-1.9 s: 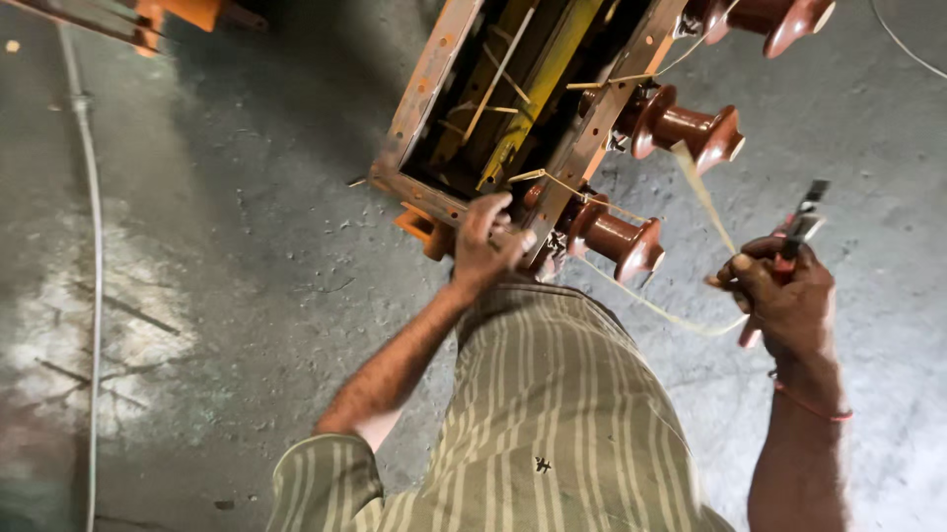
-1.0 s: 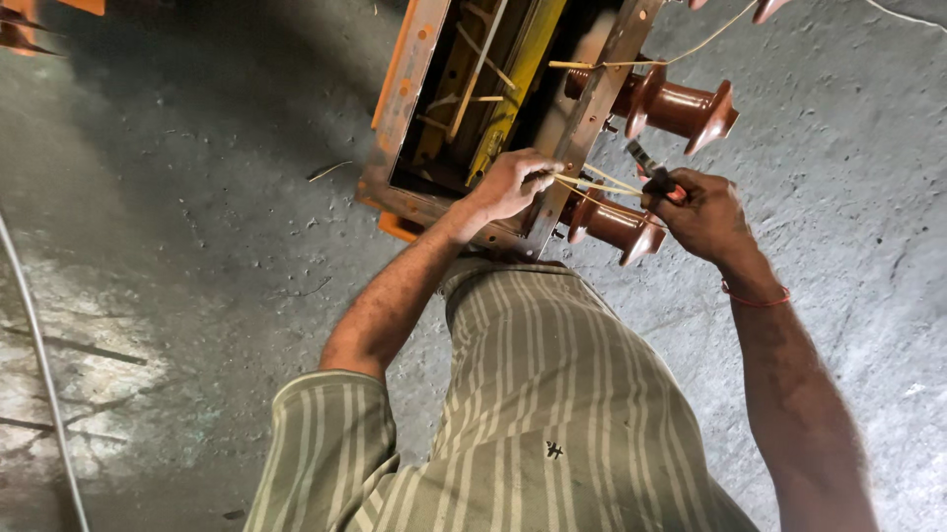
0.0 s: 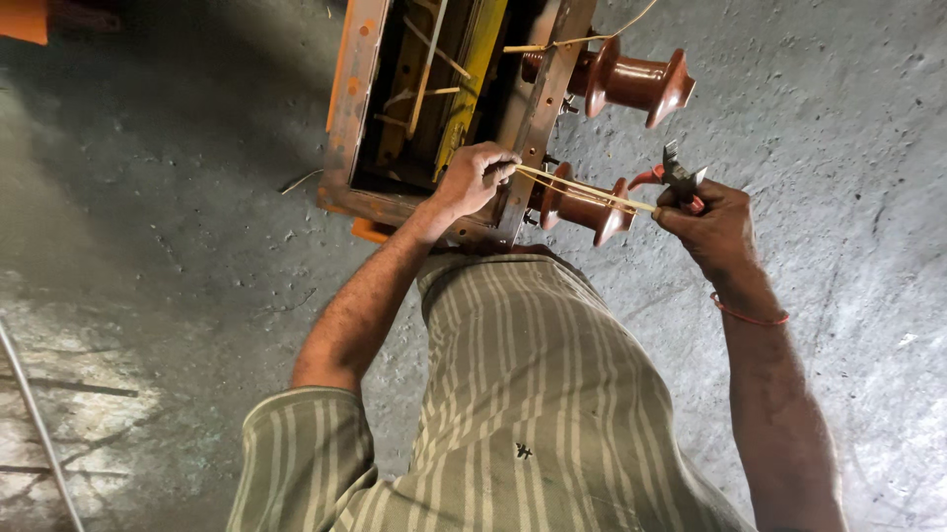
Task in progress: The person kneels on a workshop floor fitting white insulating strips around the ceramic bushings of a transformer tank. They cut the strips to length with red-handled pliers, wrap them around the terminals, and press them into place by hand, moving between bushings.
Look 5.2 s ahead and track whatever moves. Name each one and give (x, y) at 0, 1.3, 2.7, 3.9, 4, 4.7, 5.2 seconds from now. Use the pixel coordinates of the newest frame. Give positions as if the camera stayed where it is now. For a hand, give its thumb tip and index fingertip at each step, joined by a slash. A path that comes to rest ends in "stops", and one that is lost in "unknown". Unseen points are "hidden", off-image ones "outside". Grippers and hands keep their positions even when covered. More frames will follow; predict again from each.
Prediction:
red-handled pliers: (678, 180) (823, 276) (757, 276) (628, 377) (626, 390) (631, 384) (635, 379)
white insulating strip: (589, 191) (693, 258) (841, 203) (677, 379) (658, 382) (750, 502) outside
left hand: (522, 163)/(526, 155) (680, 258)/(670, 255) (818, 244)/(809, 241) (649, 425)/(640, 420) (628, 428)/(618, 419) outside outside
right hand: (656, 213)/(661, 205) (812, 292)/(805, 281) (757, 335)/(739, 301) (635, 420)/(630, 397) (623, 424)/(618, 401) (560, 406)/(548, 377) (644, 356)/(628, 323)

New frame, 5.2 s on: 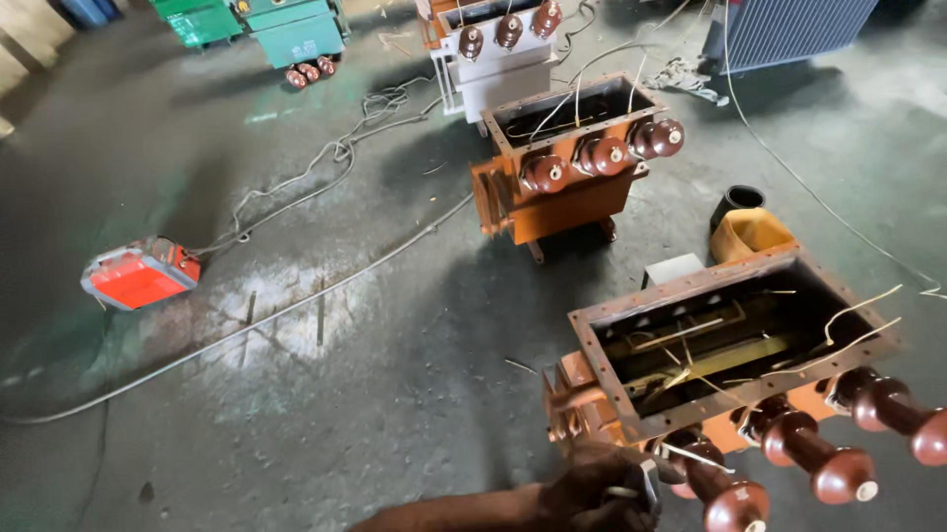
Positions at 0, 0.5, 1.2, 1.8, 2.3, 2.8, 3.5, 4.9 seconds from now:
red-handled pliers: (648, 495) (635, 514) outside (573, 484) (588, 477) (648, 516) (608, 394) (606, 326)
white insulating strip: (688, 458) (691, 472) (647, 421) (610, 429) (610, 485) (543, 510) (429, 339) (727, 477)
white insulating strip: hidden hidden hidden hidden hidden (454, 524) (424, 421) (698, 484)
left hand: (639, 507)/(664, 478) outside/(662, 523) (505, 504)/(521, 503) (555, 430)/(573, 417) (524, 484)/(534, 477) (529, 473)/(529, 463) (413, 361)/(407, 369) (648, 469)/(650, 471)
right hand: (673, 453)/(679, 430) (613, 499)/(613, 470) outside outside/(561, 502) outside/(568, 510) outside/(632, 511) (596, 427)/(599, 393) (666, 465)/(662, 458)

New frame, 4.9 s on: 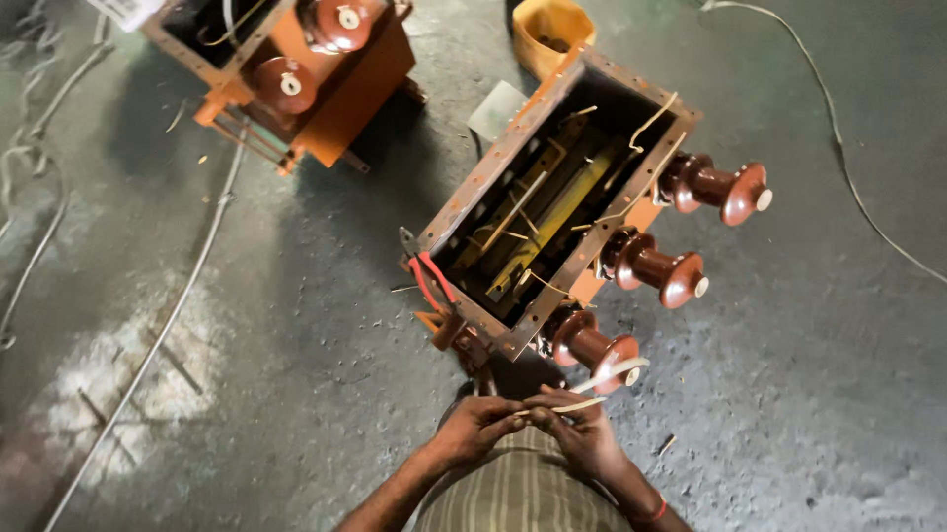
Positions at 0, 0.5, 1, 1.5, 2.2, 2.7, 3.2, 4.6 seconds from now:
white insulating strip: (592, 384) (640, 386) (722, 397) (705, 396) (689, 385) (672, 383) (662, 391) (650, 397)
white insulating strip: (570, 408) (614, 387) (604, 360) (590, 344) (571, 350) (590, 331) stops
left hand: (521, 423)/(525, 415) (564, 414)/(563, 408) (543, 393)/(549, 381) (564, 345)/(563, 325) (587, 361)/(589, 342) (573, 358)/(584, 342) (580, 371)/(594, 352) (593, 363)/(595, 346)
right hand: (534, 414)/(529, 403) (591, 404)/(592, 380) (639, 381)/(633, 375) (609, 361)/(612, 357) (604, 370)/(609, 362) (607, 369)/(607, 359) (609, 371)/(609, 365) (604, 364)/(609, 359)

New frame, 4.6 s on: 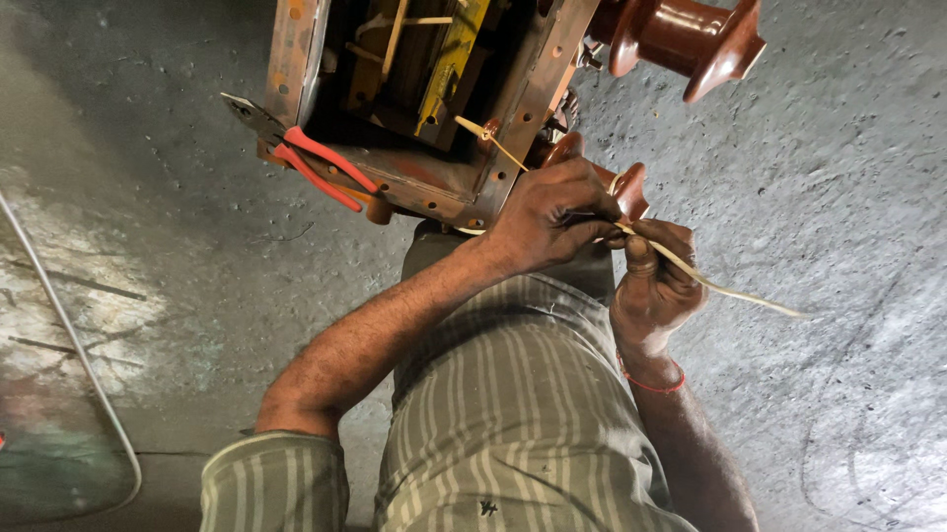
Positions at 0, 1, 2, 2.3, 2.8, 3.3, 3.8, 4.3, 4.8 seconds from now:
white insulating strip: (707, 284) (711, 289) (705, 249) (677, 241) (630, 262) (679, 200) (698, 170) (672, 181) (599, 161)
white insulating strip: (611, 186) (610, 187) hidden hidden (622, 158) (549, 111) (560, 114) (536, 97) (537, 88)
left hand: (614, 234)/(617, 211) (609, 241)/(624, 213) (583, 196)/(600, 131) (579, 187)/(599, 124) (579, 179)/(597, 119) (537, 169)/(540, 148) (540, 150)/(545, 137) (506, 122)/(502, 88) (499, 113)/(500, 83)
right hand: (635, 241)/(638, 226) (619, 230)/(629, 221) (604, 206)/(622, 183) (599, 198)/(611, 176) (606, 187)/(615, 169) (609, 169)/(610, 160) (594, 156)/(599, 141) (600, 145)/(606, 133) (553, 160)/(590, 106)

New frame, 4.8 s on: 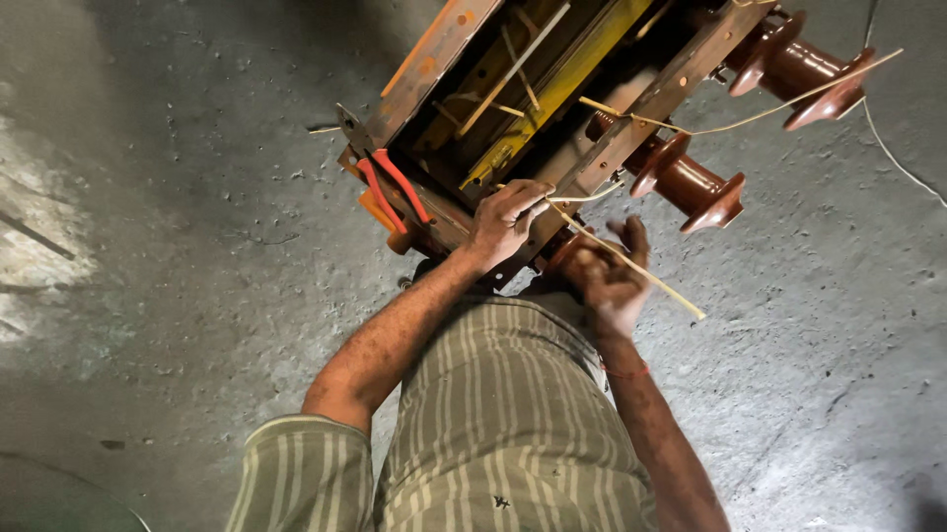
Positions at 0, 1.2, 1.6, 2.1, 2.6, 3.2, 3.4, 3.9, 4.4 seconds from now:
red-handled pliers: (379, 168) (379, 168) (379, 168) (379, 168) (367, 162) (526, 287) (677, 305) (740, 311) (745, 299)
white insulating strip: (629, 262) (594, 244) (580, 225) (554, 193) stops
white insulating strip: (580, 197) (607, 210) (596, 197) (497, 249) (362, 370) (483, 288) (536, 313) (619, 231) (585, 243)
thin copper lead wire: (732, 126) (732, 126) (732, 126) (732, 126) (732, 126) (732, 126) (732, 126) (793, 182) (719, 193)
left hand: (544, 204)/(556, 185) (554, 227)/(563, 191) (558, 227)/(568, 200) (457, 269)/(457, 250) (330, 432)/(337, 414) (511, 327)/(499, 325) (608, 210)/(602, 187) (665, 162)/(718, 149) (666, 190)/(698, 185)
right hand: (588, 251)/(622, 222) (559, 225)/(559, 215) (553, 217)/(557, 206) (517, 277)/(525, 253) (371, 212)/(377, 168) (531, 323)/(516, 279) (643, 332)/(651, 322) (701, 329)/(702, 328) (706, 299)/(704, 287)

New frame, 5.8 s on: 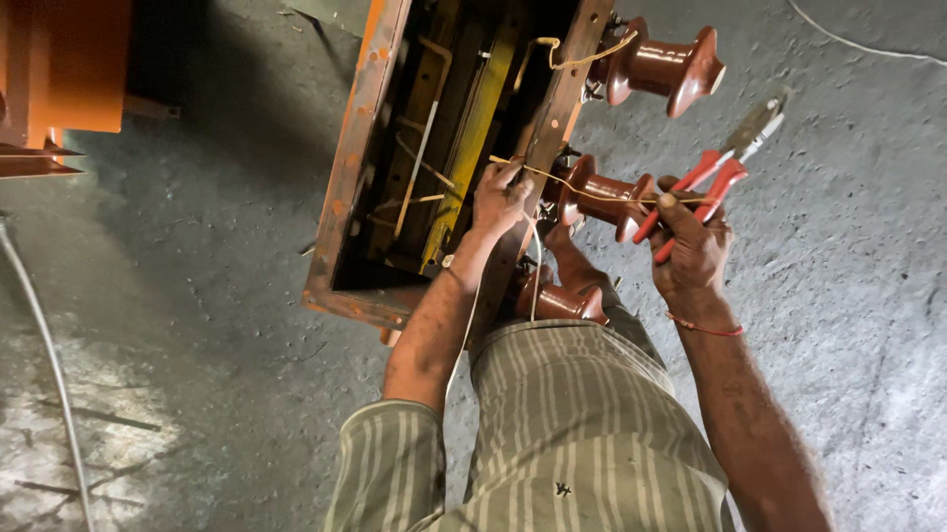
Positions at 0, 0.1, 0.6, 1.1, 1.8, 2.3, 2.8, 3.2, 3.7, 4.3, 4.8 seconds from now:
red-handled pliers: (718, 174) (713, 157) (724, 129) (737, 185) (731, 221) (739, 226) (666, 269) (663, 252) (664, 246) (667, 245) (719, 263)
white insulating strip: (533, 244) (530, 239) (526, 235) (548, 264) (567, 262) (606, 270) (595, 287) (593, 289) (590, 290) (596, 290) (541, 331)
thin copper lead wire: (592, 194) (591, 189) (580, 175) (599, 195) (606, 197) (608, 190) (606, 194) (606, 192) (608, 192) (612, 192) (597, 191)
left hand: (536, 171)/(529, 148) (539, 165)/(536, 143) (505, 178)/(533, 154) (569, 211)/(581, 177) (591, 216)/(594, 180) (649, 207)/(661, 199) (656, 219)/(667, 209) (668, 215)/(668, 210) (675, 213)/(676, 202) (667, 210)/(674, 198) (687, 255)/(691, 201)
right hand: (668, 198)/(672, 183) (664, 185)/(664, 174) (681, 151)/(690, 144) (694, 194)/(697, 186) (700, 210)/(698, 205) (711, 226)/(713, 222) (627, 278)/(635, 281) (632, 264)/(639, 268) (622, 265)/(645, 241) (632, 272)/(640, 260) (692, 284)/(692, 250)

